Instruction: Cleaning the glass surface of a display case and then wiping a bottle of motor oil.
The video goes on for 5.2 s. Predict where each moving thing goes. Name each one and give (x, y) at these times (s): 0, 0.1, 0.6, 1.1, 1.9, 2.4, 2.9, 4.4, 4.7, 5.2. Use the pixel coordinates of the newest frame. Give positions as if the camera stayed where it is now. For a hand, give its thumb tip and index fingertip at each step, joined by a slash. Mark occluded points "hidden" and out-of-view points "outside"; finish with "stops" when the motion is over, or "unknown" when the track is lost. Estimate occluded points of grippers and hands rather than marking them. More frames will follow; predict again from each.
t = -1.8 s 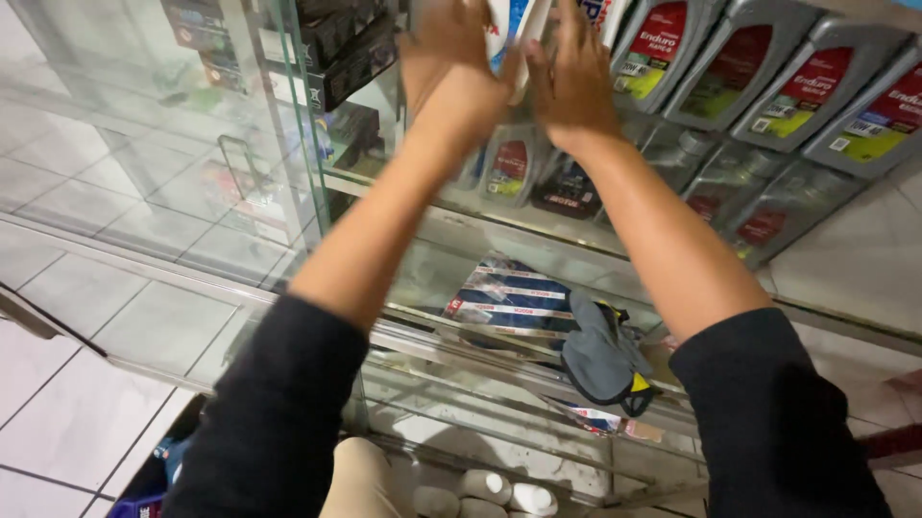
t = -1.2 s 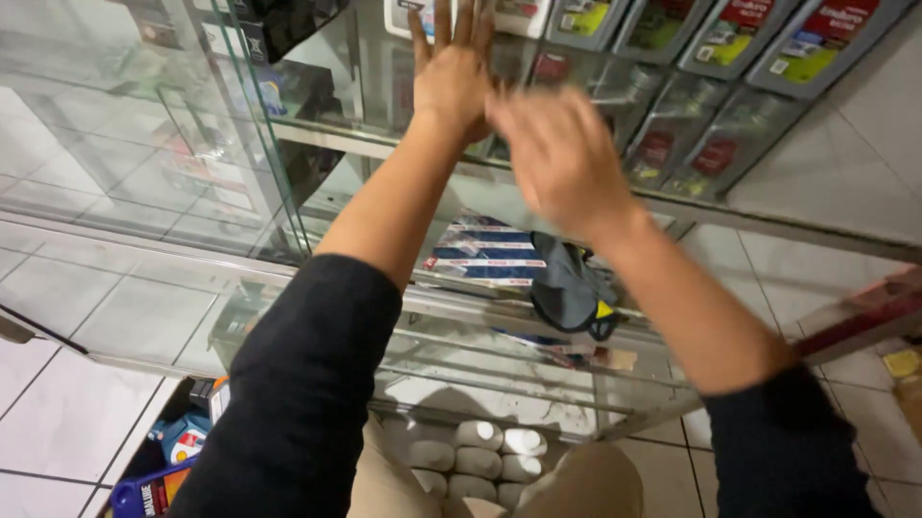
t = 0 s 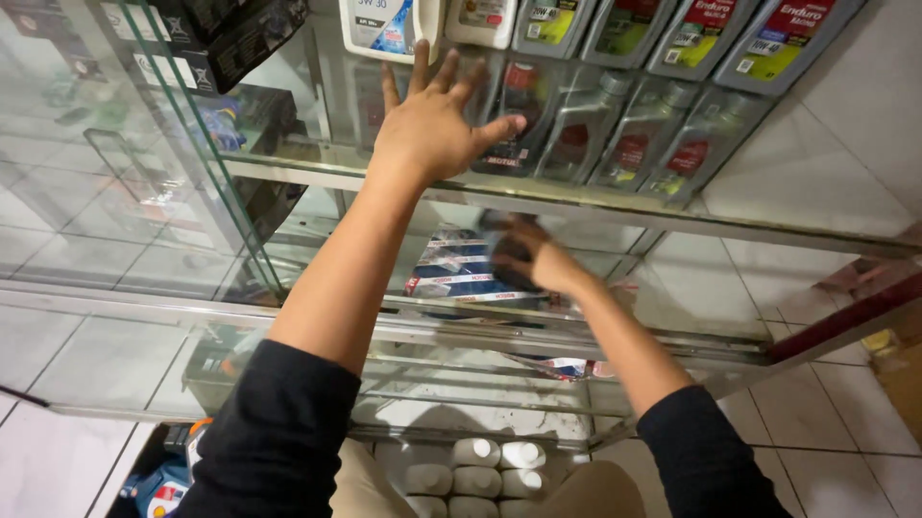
gray cleaning cloth with yellow underside: (514, 250) (540, 240) (490, 285) (849, 294) (561, 120) (757, 138) (573, 136) (602, 134) (606, 132) (543, 119)
left hand: (522, 127)/(477, 57) (521, 131)/(477, 62) (523, 139)/(483, 73) (517, 98)/(488, 75) (516, 104)/(483, 81) (521, 128)/(483, 91) (519, 116)/(486, 96) (519, 130)/(485, 96) (520, 133)/(487, 93) (531, 114)/(482, 97)
right hand: (497, 260)/(500, 235) (513, 238)/(527, 224) (490, 310)/(473, 275) (829, 314)/(859, 271) (519, 140)/(542, 100) (698, 126)/(758, 113) (554, 143)/(556, 115) (585, 137)/(625, 103) (577, 152)/(605, 106) (526, 147)/(524, 117)

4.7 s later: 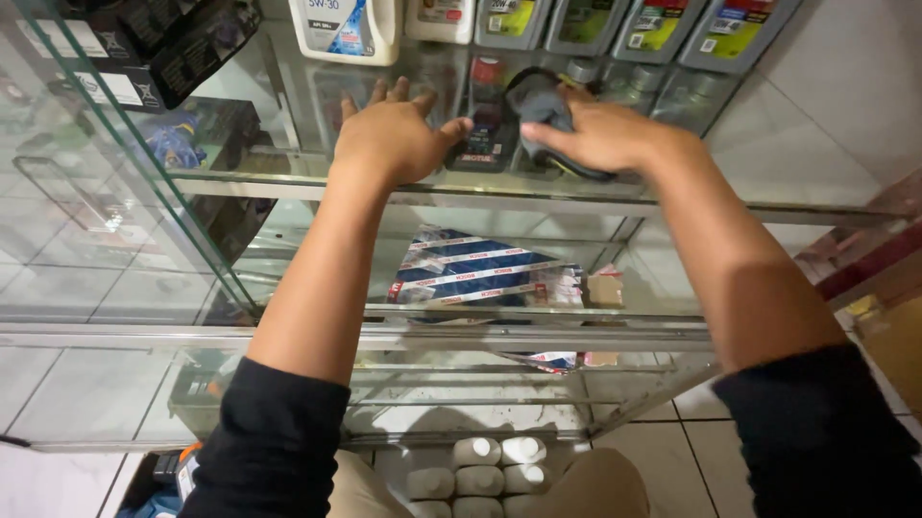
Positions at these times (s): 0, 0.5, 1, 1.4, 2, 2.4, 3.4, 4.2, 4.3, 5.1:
gray cleaning cloth with yellow underside: (553, 118) (490, 111) (603, 111) (585, 112) (524, 114) (747, 134) (463, 118) (511, 114) (578, 98) (758, 128)
left hand: (466, 127)/(432, 91) (472, 107)/(428, 95) (468, 116)/(429, 90) (467, 120)/(425, 93) (455, 107)/(428, 89) (461, 121)/(428, 84) (425, 102)/(418, 94) (453, 109)/(420, 91) (455, 115)/(422, 87) (463, 116)/(428, 84)
right hand: (525, 140)/(553, 91) (476, 140)/(474, 110) (592, 123)/(607, 101) (551, 108)/(606, 76) (488, 132)/(516, 113) (700, 132)/(729, 157) (442, 139)/(456, 85) (502, 130)/(512, 91) (553, 110)/(561, 82) (742, 127)/(749, 119)

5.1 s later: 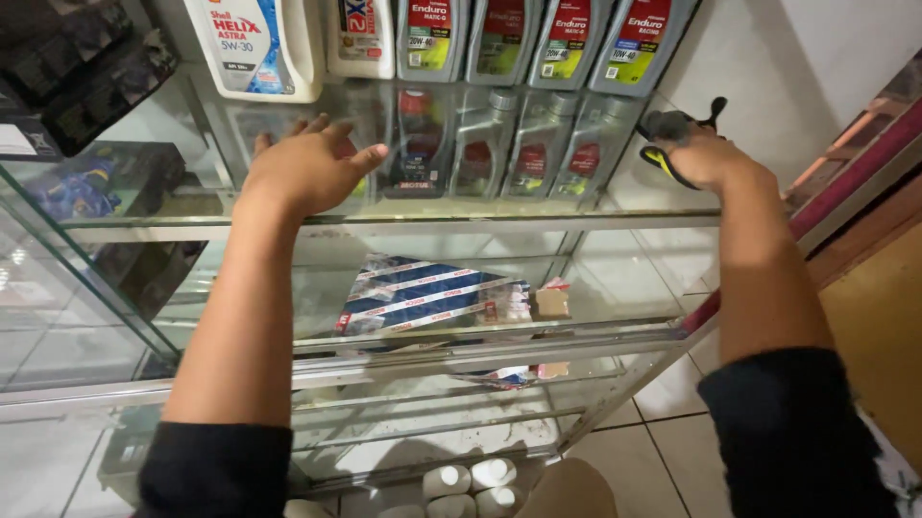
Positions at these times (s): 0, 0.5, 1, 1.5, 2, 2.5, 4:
gray cleaning cloth with yellow underside: (671, 138) (550, 157) (398, 163) (618, 166) (616, 161) (386, 195) (394, 190)
left hand: (382, 150)/(349, 120) (382, 144)/(343, 126) (360, 138)/(343, 127) (349, 147)/(326, 152) (287, 127)/(253, 118) (288, 140)/(245, 114) (308, 174)/(256, 113)
right hand: (656, 139)/(664, 130) (525, 165)/(534, 150) (372, 175)/(419, 137) (584, 177)/(600, 171) (583, 173)/(630, 169) (358, 190)/(407, 152) (365, 195)/(404, 143)

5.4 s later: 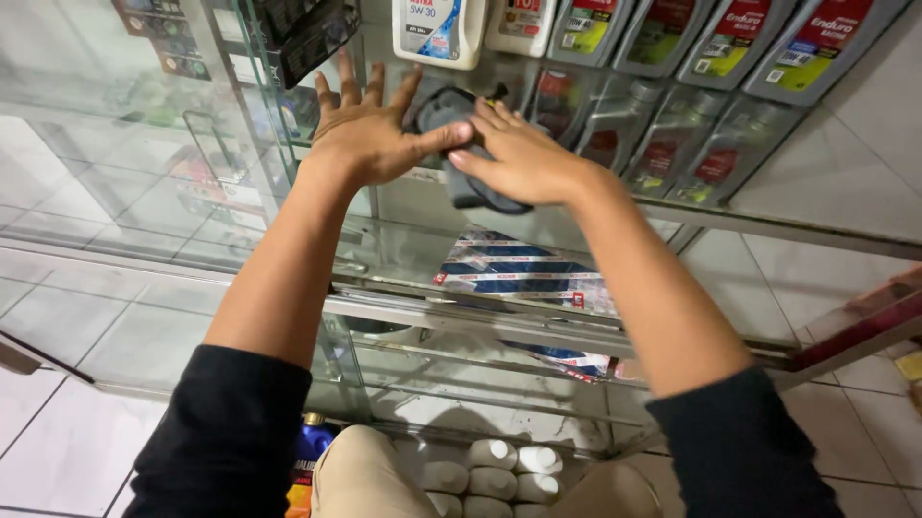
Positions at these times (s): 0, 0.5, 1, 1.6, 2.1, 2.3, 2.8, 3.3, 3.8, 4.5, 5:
gray cleaning cloth with yellow underside: (468, 147) (692, 127) (564, 101) (561, 136) (613, 159) (505, 128) (465, 146) (645, 138) (533, 159) (542, 145) (460, 156)
left hand: (463, 135)/(414, 64) (464, 136)/(418, 55) (436, 88)/(389, 41) (436, 96)/(381, 54) (442, 102)/(380, 51) (447, 99)/(382, 52) (431, 95)/(378, 50) (442, 101)/(388, 52) (437, 97)/(383, 50) (446, 95)/(392, 47) (439, 96)/(380, 58)
right hand: (458, 159)/(462, 115) (677, 139)/(690, 138) (552, 109)/(566, 88) (571, 159)/(556, 129) (591, 143)/(606, 137) (481, 142)/(494, 136) (432, 152)/(473, 102) (594, 130)/(635, 106) (517, 160)/(531, 112) (512, 139)/(548, 112) (436, 143)/(459, 107)

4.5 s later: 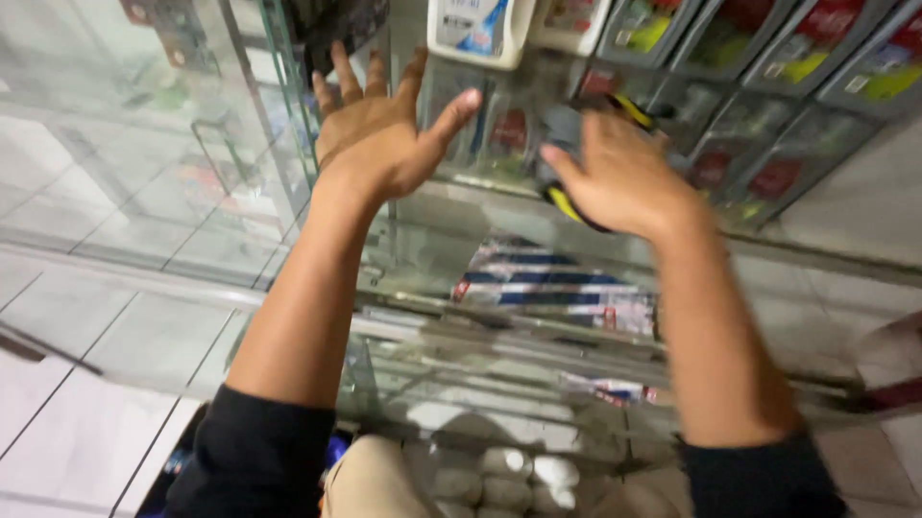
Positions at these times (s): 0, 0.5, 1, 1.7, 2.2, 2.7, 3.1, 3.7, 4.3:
gray cleaning cloth with yellow underside: (582, 155) (487, 167) (502, 150) (534, 179) (685, 196) (758, 162) (795, 180) (852, 178) (664, 183)
left hand: (476, 101)/(415, 38) (468, 103)/(400, 51) (469, 105)/(407, 34) (483, 137)/(425, 59) (649, 141)/(611, 67) (657, 139)/(600, 71) (655, 147)/(598, 71) (650, 141)/(595, 64) (602, 142)/(605, 82)
right hand: (549, 149)/(591, 116) (461, 153)/(488, 109) (465, 150)/(507, 109) (515, 169)/(530, 120) (665, 196)/(687, 139) (724, 145)/(805, 120) (759, 187)/(809, 163) (803, 173)/(804, 175) (657, 179)/(688, 130)

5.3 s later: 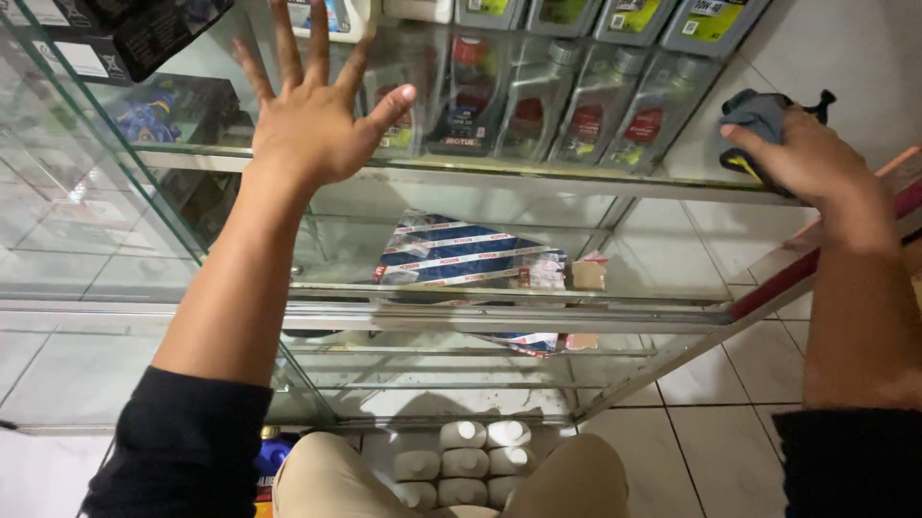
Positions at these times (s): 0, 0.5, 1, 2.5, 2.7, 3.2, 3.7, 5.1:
gray cleaning cloth with yellow underside: (764, 132) (548, 140) (401, 129) (539, 145) (422, 142) (476, 113) (488, 75) (464, 123)
left hand: (409, 96)/(369, 25) (412, 106)/(369, 38) (390, 97)/(361, 49) (400, 101)/(365, 50) (382, 84)/(357, 45) (370, 124)/(330, 55) (337, 107)/(291, 41) (323, 96)/(273, 42)
right hand: (727, 132)/(752, 124) (545, 150)/(555, 100) (378, 137)/(394, 84) (525, 145)/(546, 97) (406, 145)/(413, 85) (444, 125)/(460, 100) (455, 90)/(472, 80) (439, 145)/(473, 98)

